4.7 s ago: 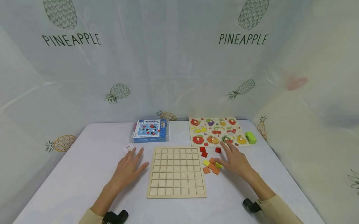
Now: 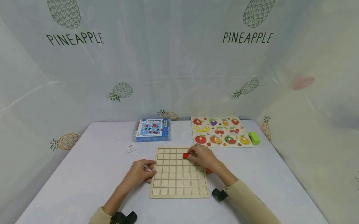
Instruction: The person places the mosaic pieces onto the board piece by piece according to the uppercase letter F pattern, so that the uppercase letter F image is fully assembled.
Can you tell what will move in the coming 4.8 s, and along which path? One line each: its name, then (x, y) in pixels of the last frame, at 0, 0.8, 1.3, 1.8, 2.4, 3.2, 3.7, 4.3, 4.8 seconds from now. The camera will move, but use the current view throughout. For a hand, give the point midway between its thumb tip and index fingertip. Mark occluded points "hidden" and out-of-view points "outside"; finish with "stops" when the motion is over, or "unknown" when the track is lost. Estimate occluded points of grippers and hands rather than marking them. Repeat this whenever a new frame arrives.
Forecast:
red square mosaic tile: (207, 154) (207, 154) (207, 154) (207, 154) (207, 154) (207, 154) (201, 153) (187, 154) (181, 155)
right hand: (189, 158) (190, 156) (206, 154) (210, 157) (209, 157) (209, 157) (202, 156) (187, 157) (181, 158)

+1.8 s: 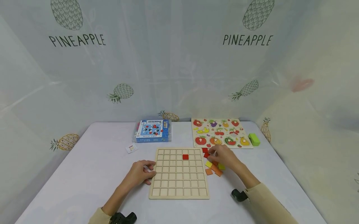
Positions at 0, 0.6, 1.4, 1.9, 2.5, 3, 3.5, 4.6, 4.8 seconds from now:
red square mosaic tile: (207, 156) (207, 156) (207, 155) (201, 154) (186, 155) (181, 156) stops
right hand: (210, 158) (209, 158) (209, 158) (202, 157) (187, 158) (181, 159) (180, 159) (202, 154) (204, 154)

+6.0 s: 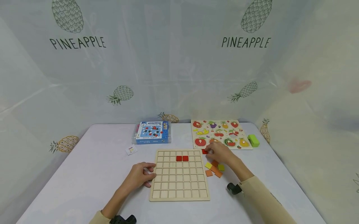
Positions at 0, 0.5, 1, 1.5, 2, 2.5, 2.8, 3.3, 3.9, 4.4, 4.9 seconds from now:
red square mosaic tile: (205, 152) (205, 153) (205, 154) (204, 153) (192, 153) (179, 155) (174, 157) stops
right hand: (207, 155) (207, 156) (207, 157) (206, 156) (193, 156) (180, 157) (175, 160) (173, 161) (181, 160) (208, 166) (221, 177)

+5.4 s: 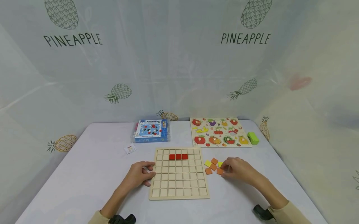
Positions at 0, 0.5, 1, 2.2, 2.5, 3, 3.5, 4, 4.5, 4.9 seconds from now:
orange square mosaic tile: (220, 172) (220, 171) (220, 170) (192, 165) (182, 164) (174, 163) stops
right hand: (224, 175) (225, 176) (225, 174) (194, 168) (184, 166) (175, 165) (174, 165) (176, 163) (206, 166) (214, 170)

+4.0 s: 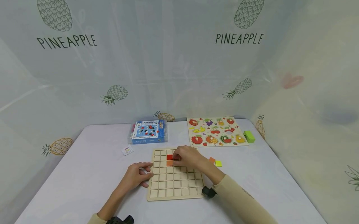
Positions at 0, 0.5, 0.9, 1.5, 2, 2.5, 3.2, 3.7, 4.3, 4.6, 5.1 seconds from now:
orange square mosaic tile: hidden hidden (211, 166) (212, 166) (211, 165) (204, 165) (187, 167) (174, 170) (170, 170) stops
right hand: (174, 163) (204, 165) (211, 169) (215, 169) (213, 169) (206, 168) (187, 170) (173, 173) stops

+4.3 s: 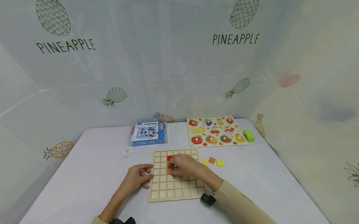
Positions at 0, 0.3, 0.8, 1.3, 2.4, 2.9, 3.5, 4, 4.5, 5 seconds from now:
orange square mosaic tile: hidden hidden hidden hidden (208, 170) (208, 170) (207, 170) (201, 169) (187, 172) (174, 176)
right hand: (169, 173) (169, 173) (171, 172) (188, 169) (209, 174) (210, 175) (209, 174) (201, 173) (187, 175) (174, 179)

